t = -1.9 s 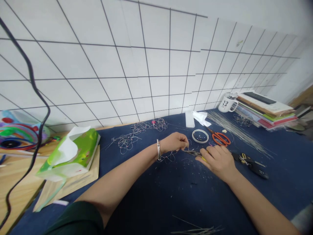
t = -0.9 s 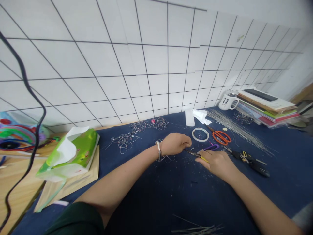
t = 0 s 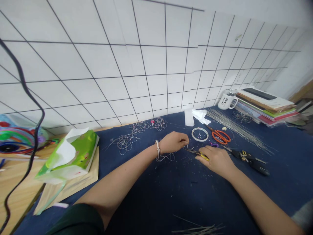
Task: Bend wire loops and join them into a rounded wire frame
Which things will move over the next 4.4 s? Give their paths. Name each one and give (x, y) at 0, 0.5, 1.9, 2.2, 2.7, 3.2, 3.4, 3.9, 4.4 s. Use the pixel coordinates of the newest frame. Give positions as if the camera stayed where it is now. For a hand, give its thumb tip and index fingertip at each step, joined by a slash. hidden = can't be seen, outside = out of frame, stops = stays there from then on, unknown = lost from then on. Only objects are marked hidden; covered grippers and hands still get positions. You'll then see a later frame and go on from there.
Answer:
yellow-handled pliers: (201, 155) (201, 153) (211, 147) (210, 153) (210, 153) (207, 149) (205, 150) (202, 150) (202, 154)
left hand: (185, 142)/(187, 145) (187, 143)/(187, 146) (188, 158)/(190, 157) (189, 159)/(190, 159) (188, 155)/(188, 155) (184, 142)/(187, 142) (183, 143)/(185, 143) (185, 143)/(184, 145) (186, 146)/(185, 148)
right hand: (199, 158)/(201, 153) (199, 156)/(201, 150) (210, 151)/(210, 145) (209, 156)/(211, 152) (209, 157)/(211, 152) (207, 152)/(208, 145) (204, 153)/(205, 146) (205, 154)/(204, 145) (204, 157)/(203, 149)

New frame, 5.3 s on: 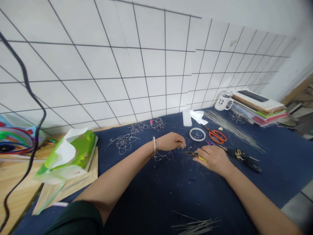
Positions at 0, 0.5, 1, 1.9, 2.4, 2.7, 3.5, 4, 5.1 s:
right hand: (198, 159)/(198, 153) (197, 160)/(196, 155) (198, 156)/(199, 148) (198, 158)/(198, 151) (198, 158)/(197, 151) (198, 158)/(197, 152) (196, 159)/(197, 154) (195, 159)/(198, 157) (201, 169)/(199, 158)

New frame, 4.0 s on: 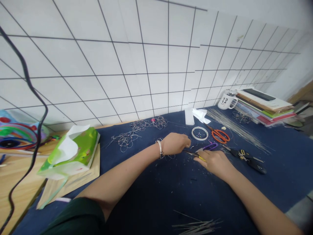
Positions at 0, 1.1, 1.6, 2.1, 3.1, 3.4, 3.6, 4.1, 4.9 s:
yellow-handled pliers: (198, 156) (202, 160) (205, 162) (204, 161) (198, 151) (197, 151) (197, 151) (196, 151) (200, 150)
left hand: (187, 145)/(188, 147) (188, 144)/(188, 144) (187, 144)/(186, 144) (186, 142)/(186, 143) (184, 159)/(190, 155) (183, 160)/(190, 156) (182, 160)/(191, 156) (183, 160)/(190, 156) (185, 158)/(187, 154)
right hand: (198, 159)/(201, 157) (203, 169)/(202, 158) (205, 172)/(204, 160) (204, 170)/(203, 159) (198, 154)/(198, 148) (198, 154)/(198, 148) (198, 154)/(198, 149) (198, 154)/(198, 149) (200, 152)/(200, 146)

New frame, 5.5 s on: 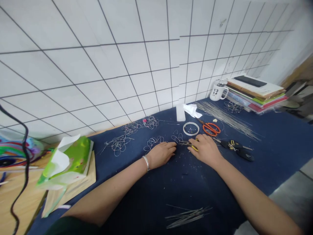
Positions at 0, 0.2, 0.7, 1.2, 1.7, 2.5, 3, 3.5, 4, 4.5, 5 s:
yellow-handled pliers: (191, 146) (189, 148) (194, 148) (192, 160) stops
left hand: (174, 153)/(177, 151) (174, 153)/(178, 150) (166, 143)/(169, 141) (152, 138)/(152, 139) (156, 142)/(154, 142) stops
right hand: (191, 147)/(191, 141) (189, 150)/(190, 143) (194, 150)/(193, 144) (193, 167)/(188, 157) (190, 149)/(189, 149) (179, 143)/(181, 144) (177, 143)/(173, 142) (179, 143)/(176, 144) (178, 144)/(175, 144) (183, 144)/(182, 144) (184, 144)/(179, 144)

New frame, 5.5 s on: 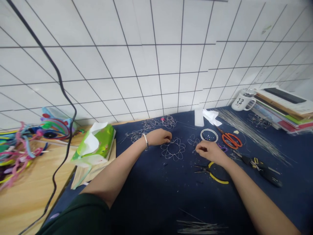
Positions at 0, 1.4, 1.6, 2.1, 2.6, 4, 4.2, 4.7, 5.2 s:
small wire loop piece: (194, 142) (206, 145) (205, 146) (199, 145) (200, 145) (205, 143) (207, 144) (208, 144) (205, 147)
flower-shaped wire frame: (173, 149) (191, 150) (192, 153) (191, 154) (192, 152) (200, 146) (201, 147) (202, 146) (199, 151)
left hand: (170, 141)/(170, 141) (185, 142)/(183, 143) (187, 144)/(186, 145) (187, 145)/(187, 147) (187, 144)/(187, 145) (203, 152)/(202, 131) (203, 157)/(205, 132) (201, 149)/(203, 134) (197, 141)/(194, 142)
right hand: (200, 151)/(198, 152) (217, 144)/(212, 145) (213, 146)/(210, 148) (208, 149)/(205, 149) (209, 146)/(207, 148) (214, 144)/(210, 145) (216, 144)/(212, 144) (219, 142)/(216, 143) (213, 145)/(211, 146)

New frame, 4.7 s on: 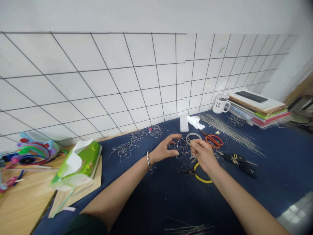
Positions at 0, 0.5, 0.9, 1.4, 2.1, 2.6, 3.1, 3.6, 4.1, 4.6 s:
small wire loop piece: (184, 146) (183, 149) (181, 149) (179, 146) (175, 142) (177, 145) (180, 150) (180, 151) (181, 151) (182, 148)
flower-shaped wire frame: (180, 149) (179, 154) (178, 155) (176, 148) (171, 145) (173, 148) (176, 154) (177, 155) (178, 155) (179, 152)
left hand: (180, 152)/(181, 138) (177, 145)/(175, 146) (176, 146)/(176, 147) (173, 141)/(172, 144) (169, 137)/(167, 141) (171, 139)/(169, 142) (177, 146)/(176, 149) (177, 146)/(176, 149) (177, 148)/(175, 146) (173, 146)/(172, 147)
right hand: (194, 143)/(193, 144) (190, 146)/(189, 147) (188, 147)/(187, 148) (190, 147)/(188, 149) (182, 158)/(181, 160) (186, 155)/(184, 157) (186, 151)/(187, 152) (186, 152)/(187, 154) (186, 152)/(187, 155) (188, 149)/(190, 151)

